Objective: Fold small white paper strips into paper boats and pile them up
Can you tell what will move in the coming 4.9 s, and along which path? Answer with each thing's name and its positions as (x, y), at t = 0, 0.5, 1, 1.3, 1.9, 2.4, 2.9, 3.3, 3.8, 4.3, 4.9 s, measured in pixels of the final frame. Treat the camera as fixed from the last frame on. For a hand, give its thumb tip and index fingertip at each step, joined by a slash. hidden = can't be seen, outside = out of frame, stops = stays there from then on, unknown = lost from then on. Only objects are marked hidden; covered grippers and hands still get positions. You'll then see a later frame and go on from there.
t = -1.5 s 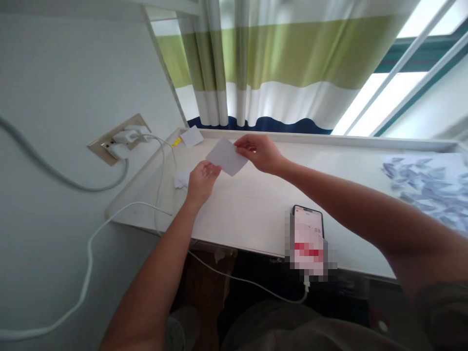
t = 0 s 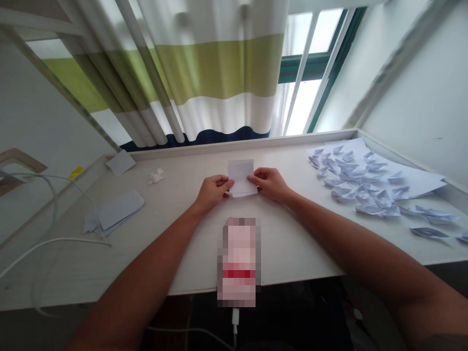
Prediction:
small white paper sheet: (241, 177) (243, 175) (247, 172) (258, 162) (245, 171) (245, 185) (246, 175) (247, 178) (246, 181) (248, 183) (246, 179)
left hand: (238, 179)/(232, 184) (241, 180)/(234, 183) (243, 178)/(236, 182) (239, 168)/(234, 173) (239, 172)/(235, 172) (241, 177)/(239, 176) (246, 179)/(243, 181) (246, 180)/(245, 185) (248, 183)/(245, 191) (248, 185)/(245, 191) (248, 181)/(245, 186)
right hand: (245, 176)/(251, 181) (250, 172)/(250, 179) (251, 169)/(256, 176) (260, 160)/(261, 170) (251, 169)/(250, 177) (251, 172)/(248, 177) (249, 176)/(249, 169) (247, 177)/(250, 179) (247, 173)/(250, 181) (250, 171)/(249, 179) (245, 174)/(252, 188)

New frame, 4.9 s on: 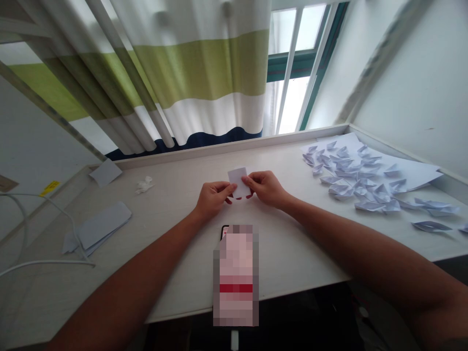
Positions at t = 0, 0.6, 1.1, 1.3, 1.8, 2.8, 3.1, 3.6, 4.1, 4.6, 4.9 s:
small white paper sheet: (239, 182) (236, 181) (239, 185) (238, 184) (238, 191) (240, 193) (239, 193) (232, 186) (240, 187) stops
right hand: (238, 177)/(246, 192) (237, 184)/(245, 193) (240, 183)/(247, 191) (239, 186)/(243, 185) (243, 185)/(240, 186) (237, 187)/(240, 190) (236, 186)/(245, 196) (238, 188)/(231, 178) (235, 189)/(233, 182) (239, 187)/(235, 184) (239, 182)/(239, 186)

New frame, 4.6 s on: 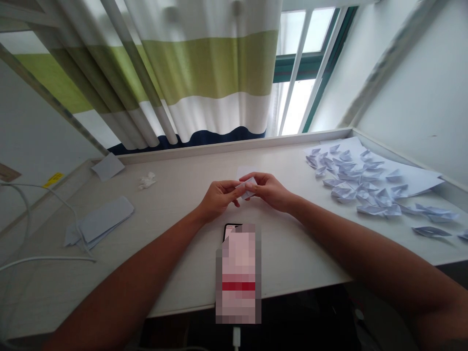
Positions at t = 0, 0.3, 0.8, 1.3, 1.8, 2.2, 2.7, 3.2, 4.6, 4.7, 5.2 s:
small white paper sheet: (248, 187) (245, 185) (246, 187) (249, 192) (247, 185) (245, 187) (241, 182) (243, 182) (245, 181) (245, 181) (244, 176)
left hand: (249, 189)/(251, 189) (247, 184)/(248, 187) (247, 188)/(245, 190) (250, 192)/(249, 197) (246, 186)/(245, 194) (244, 183)/(243, 186) (242, 177)/(240, 180) (245, 184)/(240, 183) (248, 186)/(242, 187) (248, 186)/(242, 188) (240, 176)/(239, 177)
right hand: (244, 186)/(239, 183) (244, 181)/(243, 184) (242, 181)/(244, 188) (243, 183)/(249, 192) (240, 186)/(243, 190) (237, 190)/(244, 195) (243, 183)/(240, 183) (241, 191)/(239, 192) (244, 179)/(250, 188) (243, 180)/(250, 190) (244, 180)/(244, 182)

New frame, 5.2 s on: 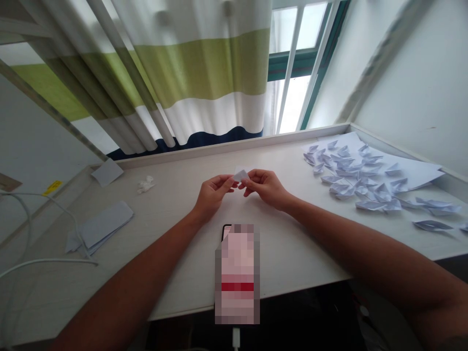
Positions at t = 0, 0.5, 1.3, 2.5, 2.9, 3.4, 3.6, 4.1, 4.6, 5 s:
small white paper sheet: (241, 176) (238, 184) (235, 190) (232, 192) (232, 192) (232, 191) (232, 194) (237, 180) stops
right hand: (240, 180)/(241, 183) (236, 190)/(235, 184) (238, 186)/(240, 191) (237, 200)/(231, 191) (235, 198)/(231, 190) (237, 196)/(232, 191) (239, 194)/(234, 191) (240, 185)/(241, 182) (239, 183)/(241, 182) (240, 182)/(247, 180)

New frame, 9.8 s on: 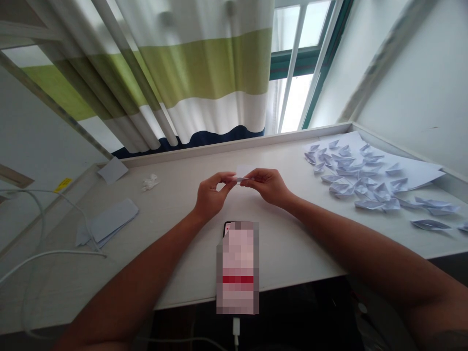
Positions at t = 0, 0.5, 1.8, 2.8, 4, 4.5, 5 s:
small white paper sheet: (238, 179) (240, 180) (240, 190) (235, 179) stops
left hand: (239, 182)/(236, 176) (240, 187)/(241, 177) (246, 187)/(243, 190) (243, 181)/(239, 183) (244, 182)/(233, 177) (244, 183)/(234, 178) (241, 183)/(231, 175)
right hand: (240, 183)/(243, 183) (242, 180)/(243, 175) (239, 187)/(241, 181) (242, 180)/(243, 176) (241, 181)/(243, 181) (247, 169)/(245, 180) (240, 182)/(245, 184)

